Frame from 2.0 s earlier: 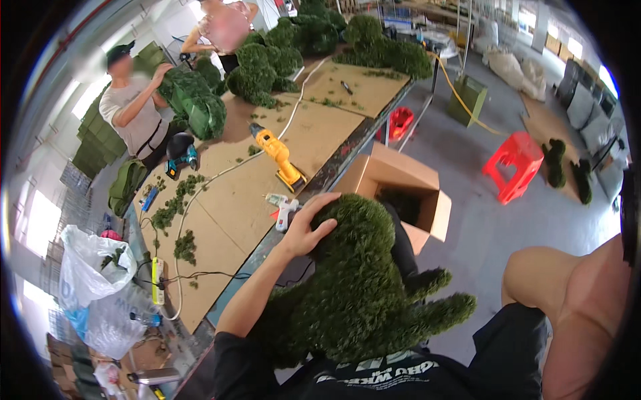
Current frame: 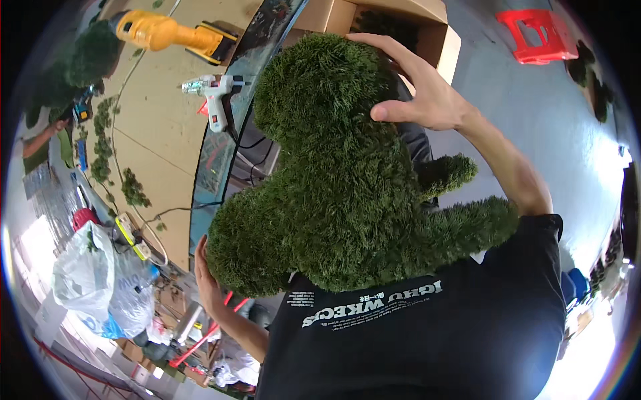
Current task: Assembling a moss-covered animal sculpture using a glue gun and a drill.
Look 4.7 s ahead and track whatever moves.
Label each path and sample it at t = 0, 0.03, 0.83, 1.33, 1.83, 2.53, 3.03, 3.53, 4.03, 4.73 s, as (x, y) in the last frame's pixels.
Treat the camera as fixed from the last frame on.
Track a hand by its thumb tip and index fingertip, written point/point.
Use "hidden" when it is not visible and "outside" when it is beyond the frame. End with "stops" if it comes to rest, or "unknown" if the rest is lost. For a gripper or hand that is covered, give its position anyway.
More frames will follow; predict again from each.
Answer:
green moss-covered animal sculpture: (335, 195) (335, 195) (366, 182) (344, 180) (351, 159) (338, 176) (353, 180) (377, 177) (386, 155) (388, 156)
left hand: (211, 251)/(205, 238) (207, 254)/(208, 239) (235, 276)/(235, 249) (244, 284)/(225, 230) (271, 277)/(253, 226) (250, 283)/(248, 234) (233, 242)/(249, 205) (244, 231)/(271, 205) (271, 270)/(276, 214) (345, 304)/(312, 244)
right hand: (364, 116)/(352, 38) (365, 117)/(349, 40) (479, 52)/(456, 8) (424, 10)/outside (444, 119)/(449, 84) (469, 135)/(468, 90) (498, 142)/(485, 110) (518, 107)/(492, 96) (508, 44)/(481, 27) (438, 24)/(412, 17)

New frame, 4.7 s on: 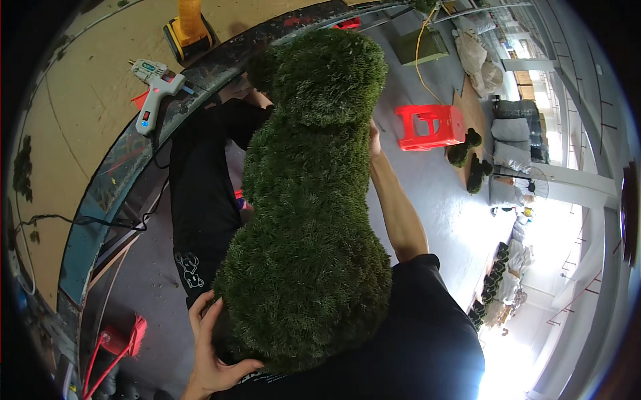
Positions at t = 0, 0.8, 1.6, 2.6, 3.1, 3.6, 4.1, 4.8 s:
green moss-covered animal sculpture: (309, 210) (315, 253) (343, 330) (331, 237) (333, 226) (333, 227) (335, 212) (329, 232)
left hand: (263, 365)/(215, 298) outside/(239, 347) outside/(271, 371) (372, 140)/(388, 81) (373, 151)/(398, 88) (382, 148)/(412, 98) (382, 149)/(412, 102) (365, 129)/(385, 71)
right hand: (374, 108)/(350, 97) (360, 122)/(340, 114) unknown

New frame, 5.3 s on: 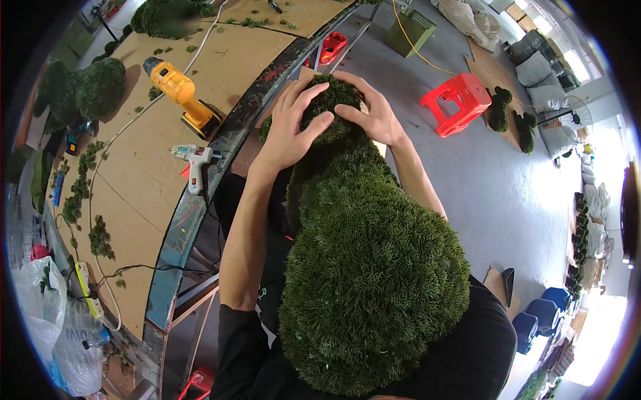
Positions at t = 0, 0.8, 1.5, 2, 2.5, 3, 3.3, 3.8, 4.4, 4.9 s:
green moss-covered animal sculpture: (361, 230) (362, 229) (362, 231) (362, 231) (360, 233) (358, 234) (356, 230) (348, 219) (337, 207) (338, 210)
left hand: (331, 122)/(326, 85) (318, 110)/(325, 84) (316, 110)/(322, 104) (322, 109)/(320, 102) (315, 107)/(325, 100) (320, 108)/(321, 98) (325, 112)/(319, 97) (321, 113)/(314, 99) (315, 111)/(302, 98) (308, 111)/(295, 95)
right hand: (338, 110)/(336, 77) (340, 114)/(340, 77) (341, 112)/(334, 86) (340, 114)/(336, 100) (339, 114)/(335, 103) (337, 117)/(333, 107) (344, 112)/(332, 107) (346, 114)/(332, 109) (271, 83)/(257, 70) (208, 134)/(203, 99)

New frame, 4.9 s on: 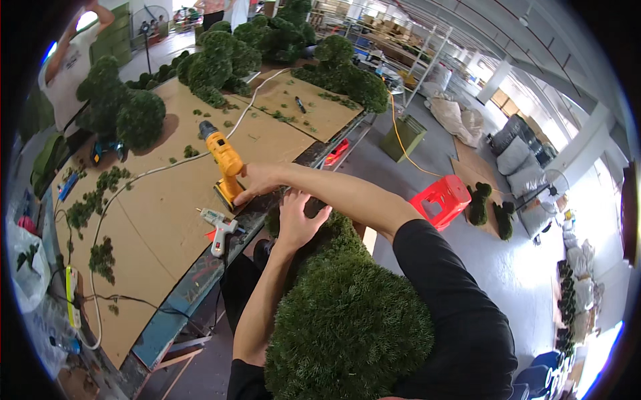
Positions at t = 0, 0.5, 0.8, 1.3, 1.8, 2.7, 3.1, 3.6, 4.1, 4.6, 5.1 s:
green moss-covered animal sculpture: (340, 290) (341, 288) (338, 283) (338, 278) (350, 297) (346, 298) (347, 299) (349, 297) (350, 296) (352, 293) (350, 271)
yellow cordless drill: (226, 163) (230, 158) (230, 155) (297, 97) (430, 169) (397, 192) (395, 191) (396, 188) (396, 190) (395, 188) (385, 184)
right hand: (239, 207)/(237, 175) (223, 182)/(224, 163) (223, 176)/(223, 160) (279, 113)/(276, 109) (427, 188)/(419, 178) (406, 212)/(395, 191) (401, 211)/(392, 189) (403, 209)/(392, 190) (404, 210)/(393, 192) (403, 207)/(391, 190) (400, 203)/(387, 186)

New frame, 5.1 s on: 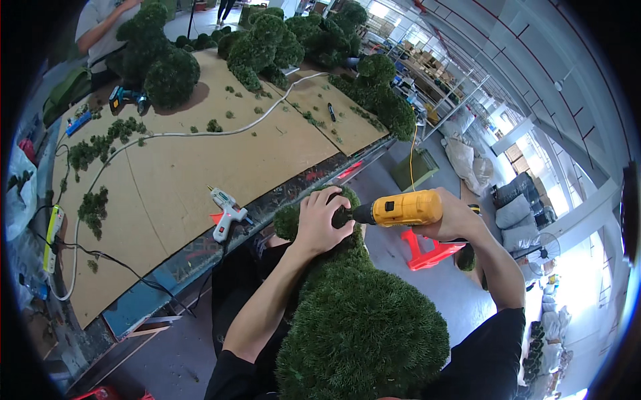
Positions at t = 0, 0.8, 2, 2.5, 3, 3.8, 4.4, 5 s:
green moss-covered animal sculpture: (349, 285) (348, 292) (349, 304) (349, 304) (350, 300) (341, 312) (335, 308) (332, 309)
yellow cordless drill: (407, 210) (404, 207) (402, 204) (393, 206) (390, 207) (430, 177) (309, 112) (256, 131)
left hand: (349, 224)/(346, 206) (344, 222)/(340, 204) (345, 220)/(340, 202) (349, 224)/(344, 203) (347, 225)/(343, 204) (341, 224)/(336, 205) stops
right hand: (415, 231)/(407, 212) (411, 225)/(407, 209) (411, 225)/(404, 202) (404, 225)/(400, 207) (401, 227)/(400, 209) (424, 202)/(417, 185) (295, 109)/(293, 105) (245, 135)/(252, 133)

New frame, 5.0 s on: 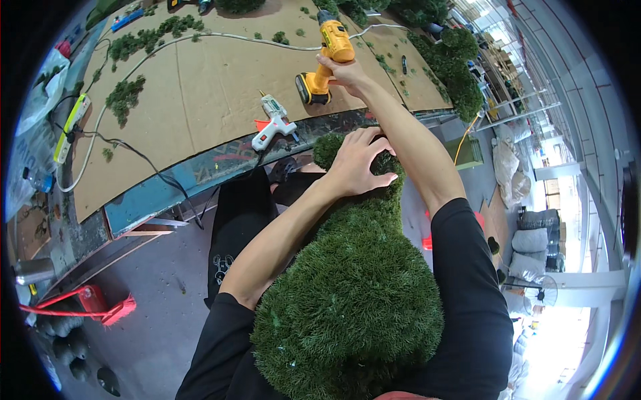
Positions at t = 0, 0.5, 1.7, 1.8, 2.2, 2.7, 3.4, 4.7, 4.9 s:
green moss-covered animal sculpture: (353, 260) (357, 261) (356, 267) (355, 266) (356, 267) (356, 258) (356, 247) (339, 269) (347, 268)
left hand: (392, 177)/(391, 151) (394, 178)/(396, 156) (385, 161)/(390, 153) (383, 160)/(390, 155) (368, 173)/(384, 168) (385, 174)/(378, 166) (387, 173)/(388, 163) (270, 143)/(251, 115) (262, 137)/(250, 116)
right hand: (316, 55)/(323, 56) (330, 67)/(333, 64) (395, 161)/(402, 158) stops

